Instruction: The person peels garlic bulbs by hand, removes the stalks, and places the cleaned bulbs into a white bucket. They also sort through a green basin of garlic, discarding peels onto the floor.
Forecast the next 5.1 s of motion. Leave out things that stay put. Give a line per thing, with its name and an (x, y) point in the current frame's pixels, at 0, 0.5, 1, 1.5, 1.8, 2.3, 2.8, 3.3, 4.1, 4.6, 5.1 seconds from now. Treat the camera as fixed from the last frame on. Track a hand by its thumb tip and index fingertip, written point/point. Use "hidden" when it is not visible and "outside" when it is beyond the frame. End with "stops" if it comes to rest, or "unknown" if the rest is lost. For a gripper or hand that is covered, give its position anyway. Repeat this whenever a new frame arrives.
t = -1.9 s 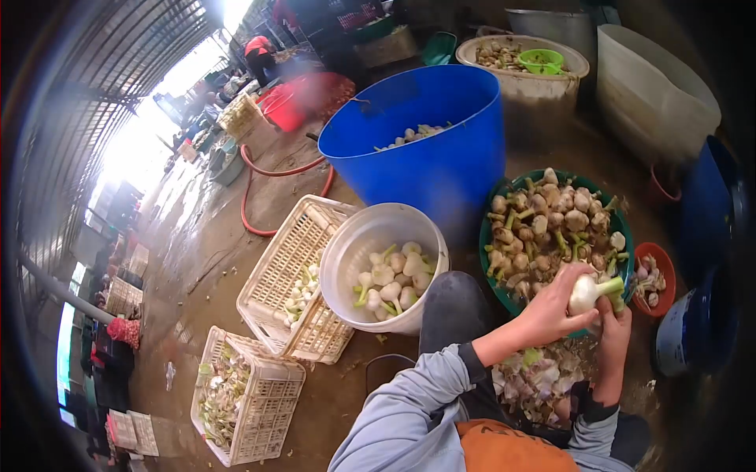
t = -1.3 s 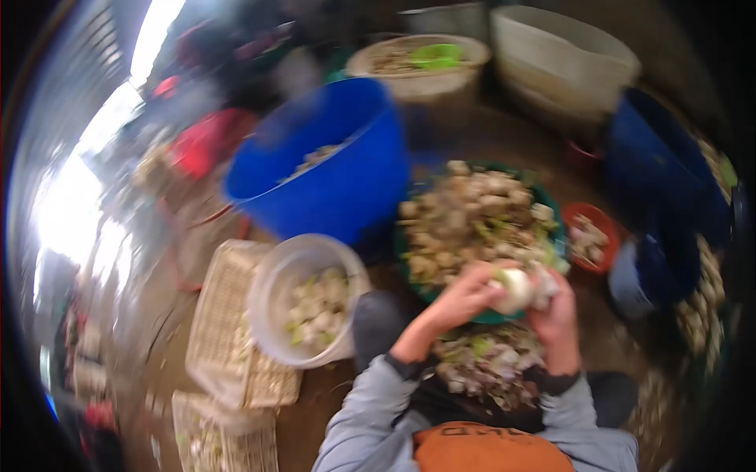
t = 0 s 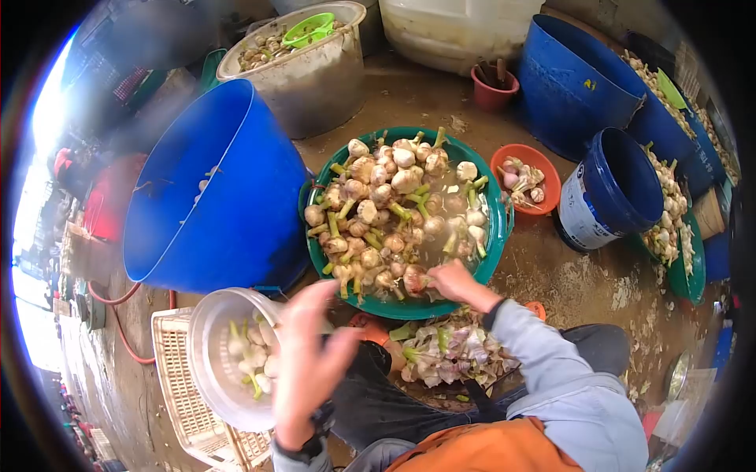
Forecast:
garlic bulb with green stalk: (416, 280) (468, 319) (476, 334) (443, 320) (448, 326) (435, 326) (444, 320) (321, 337) hidden hidden hidden
garlic bulb with green stalk: hidden hidden hidden hidden hidden hidden hidden (418, 301) (454, 300) (452, 296) (443, 311)
left hand: (343, 336)/(323, 289) (471, 327)/(469, 294) (472, 336)/(474, 309) (458, 332)/(425, 280) (438, 312)/(428, 279) (452, 319)/(425, 295) (417, 309)/(418, 293) (281, 320)/(297, 300) (467, 317)/(456, 277) (469, 320)/(450, 265) (425, 292)/(433, 275)
right hand: (433, 287)/(432, 279) (485, 299)/(464, 298) (489, 313)/(470, 303) (494, 308)/(475, 299) (474, 303)/(463, 293) (479, 308)/(463, 297) (498, 283)/(480, 301) (447, 297)/(449, 299) (471, 294)/(457, 280) (485, 281)/(466, 276) (465, 291)/(450, 289)

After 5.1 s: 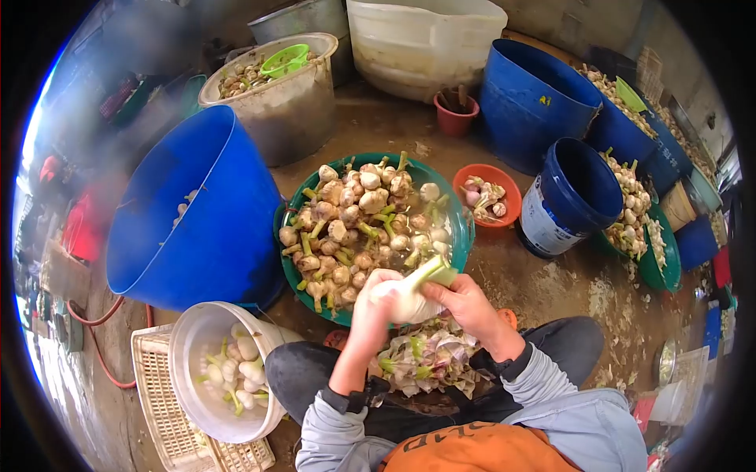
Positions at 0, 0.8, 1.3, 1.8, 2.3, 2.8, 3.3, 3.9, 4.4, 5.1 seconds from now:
garlic bulb with green stalk: (408, 302) (423, 279) (408, 283) (261, 324) hidden hidden hidden hidden hidden hidden
garlic bulb with green stalk: hidden hidden hidden hidden (397, 280) (409, 271) (400, 273) (391, 276) (364, 271) (227, 312)
left hand: (390, 283)/(396, 270) (403, 289)/(400, 269) (380, 271)/(393, 262) (234, 310)/(234, 290) (377, 280)/(368, 251) (420, 285)/(405, 246) (406, 278)/(382, 237) (370, 263)/(384, 258) (344, 260)/(363, 245) (202, 303)/(198, 280)
right hand: (426, 281)/(413, 282) (451, 229)/(435, 238) (459, 232)/(454, 252) (436, 299)/(427, 299) (398, 267)/(391, 266) (424, 259)/(405, 252) (430, 255)/(420, 267) (418, 263)/(405, 257) (462, 230)/(459, 252) (411, 290)/(406, 284)

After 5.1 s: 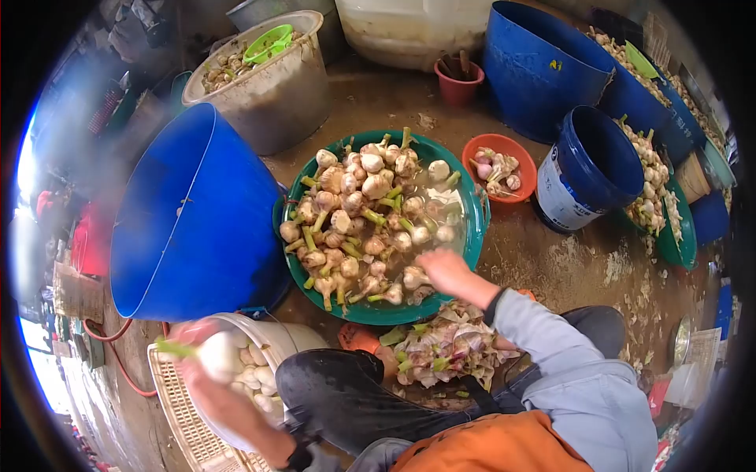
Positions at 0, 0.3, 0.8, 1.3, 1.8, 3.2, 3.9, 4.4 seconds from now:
garlic bulb with green stalk: (415, 277) (400, 285) (443, 308) (427, 305) (413, 310) (408, 293) (384, 323) (362, 309)
left hand: (192, 354)/(185, 325) (369, 341)/(349, 294) (453, 320)/(435, 287) (447, 318)/(415, 285) (391, 305)/(396, 268) (375, 291)/(387, 270) (359, 290)/(365, 266) (329, 282)/(343, 264)
right hand: (425, 282)/(418, 276) (416, 287)/(417, 278) (451, 288)/(446, 281) (440, 287)/(437, 283) (432, 293)/(419, 280) (459, 253)/(448, 268) (414, 322)/(402, 310) (437, 334)/(434, 326)

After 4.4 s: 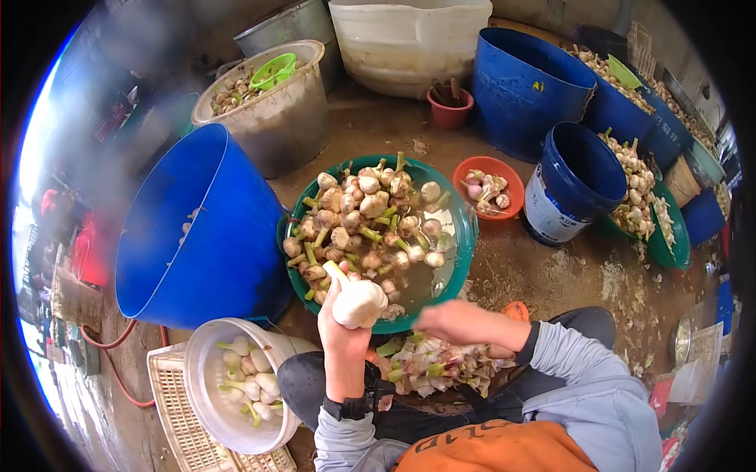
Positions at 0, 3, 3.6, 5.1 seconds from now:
left hand: (330, 278)/(343, 263) (506, 297)/(489, 262) (396, 289)/(394, 268) (409, 285)/(394, 249)
right hand: (429, 332)/(426, 325) (459, 309)/(450, 304) (463, 267)/(447, 276) (404, 256)/(393, 245)

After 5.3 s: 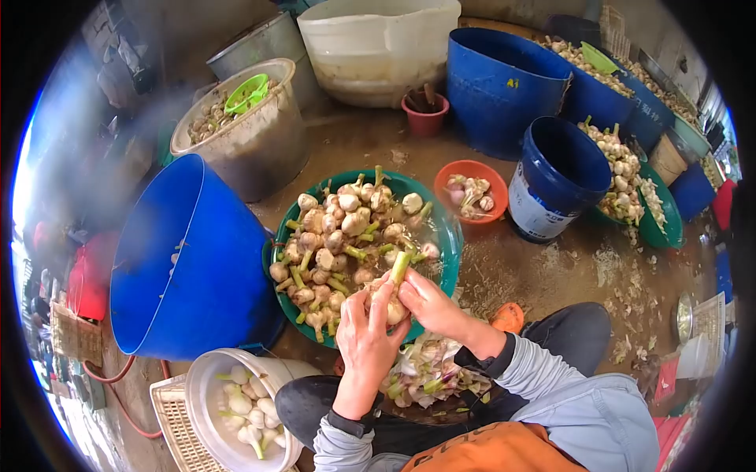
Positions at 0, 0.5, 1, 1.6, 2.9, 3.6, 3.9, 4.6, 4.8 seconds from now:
garlic bulb with green stalk: (391, 307) (370, 306) (377, 313) (335, 302) hidden hidden hidden hidden hidden
garlic bulb with green stalk: hidden hidden hidden (380, 277) (388, 267) (421, 312) (380, 302) (368, 312) (367, 324)
left hand: (398, 317)/(388, 284) (353, 297)/(367, 276) (376, 308)/(370, 291) (311, 298)/(322, 281) (360, 330)/(344, 293) (427, 321)/(417, 288) (389, 311)/(363, 271) (399, 317)/(326, 276) (358, 321)/(362, 279)
right hand: (395, 289)/(384, 278) (395, 294)/(382, 290) (412, 278)/(393, 279) (437, 295)/(438, 322) (413, 282)/(407, 274) (417, 293)/(426, 290) (426, 268)/(410, 273) (398, 289)/(390, 277) (414, 296)/(401, 289)

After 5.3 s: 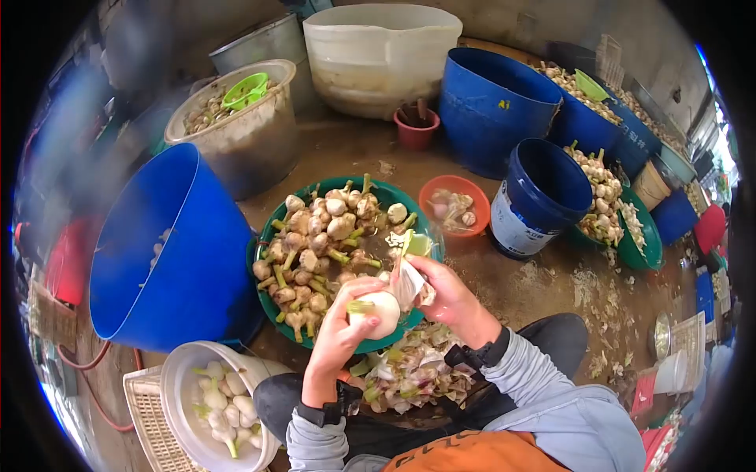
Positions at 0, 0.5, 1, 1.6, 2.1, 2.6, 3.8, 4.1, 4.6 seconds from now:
garlic bulb with green stalk: (374, 314) (325, 300) (201, 367) hidden hidden hidden hidden hidden hidden
garlic bulb with green stalk: hidden hidden (394, 257) (384, 296) (388, 307) (408, 325) (272, 346) hidden hidden
garlic bulb with green stalk: hidden hidden hidden hidden hidden hidden (396, 304) (386, 317) (385, 312)
left hand: (380, 315)/(376, 285) (300, 290)/(311, 279) (197, 365)/(163, 345) (399, 311)/(379, 273) (405, 322)/(374, 277) (422, 319)/(386, 286) (253, 327)/(245, 306) (230, 359)/(206, 335) (392, 331)/(381, 291)
right hand: (410, 255)/(395, 267) (438, 280)/(447, 303) (393, 264)/(389, 263) (393, 285)/(376, 271) (404, 298)/(391, 290) (406, 315)/(399, 322) (400, 287)/(397, 288) (374, 304)/(375, 303) (386, 304)/(379, 305)

